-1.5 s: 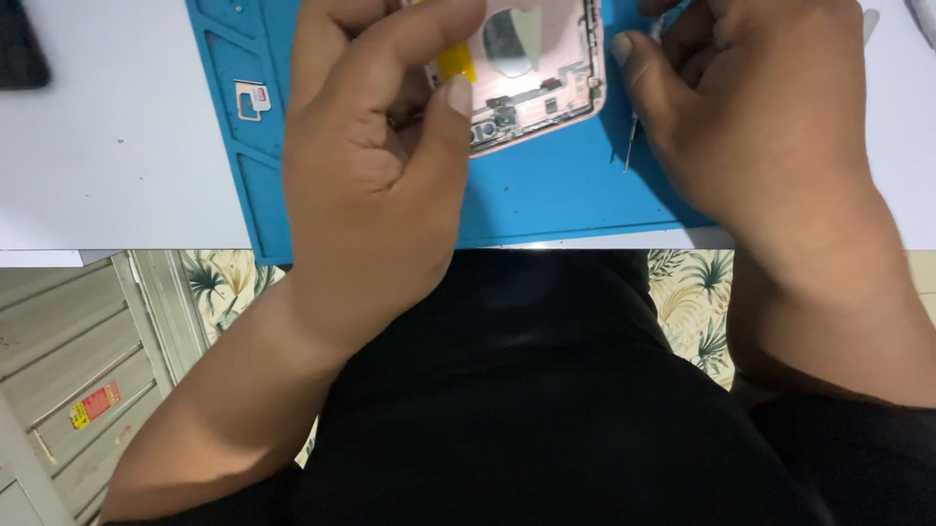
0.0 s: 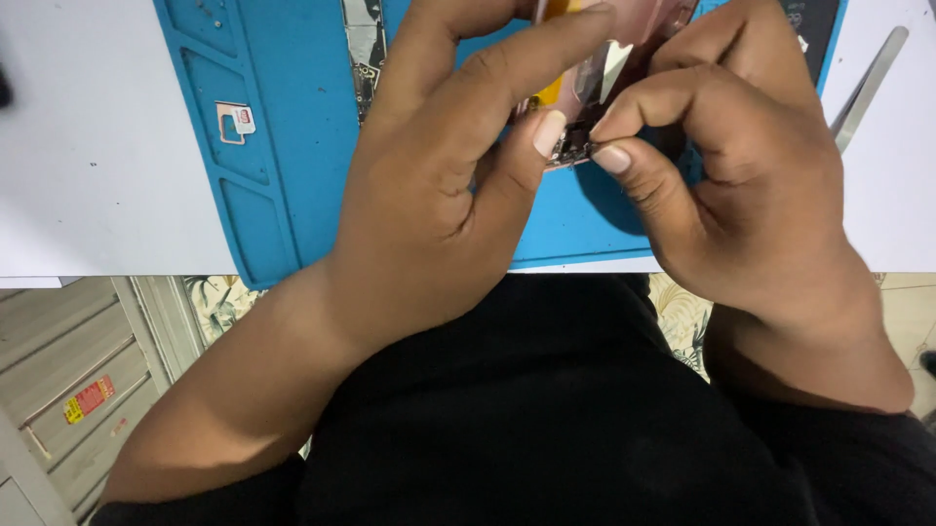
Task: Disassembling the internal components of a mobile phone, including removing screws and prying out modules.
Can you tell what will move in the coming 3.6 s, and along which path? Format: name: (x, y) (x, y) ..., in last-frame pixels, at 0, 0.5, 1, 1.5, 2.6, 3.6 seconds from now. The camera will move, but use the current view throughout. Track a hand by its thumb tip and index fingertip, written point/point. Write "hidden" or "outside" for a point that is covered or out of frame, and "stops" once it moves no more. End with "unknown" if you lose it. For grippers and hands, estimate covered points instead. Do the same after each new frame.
pink phone housing: (603, 58) (614, 46) (609, 55) (601, 63) (677, 61) (706, 58)
left hand: (540, 105)/(586, 20) (550, 121)/(595, 40) (545, 117)/(586, 28) (555, 108)/(595, 15) (549, 118)/(607, 118) (538, 162)/(620, 151)
right hand: (606, 138)/(607, 124) (577, 133)/(584, 123) (571, 128)/(590, 124) (572, 126)/(598, 117) (573, 150)/(590, 174) (607, 134)/(644, 200)

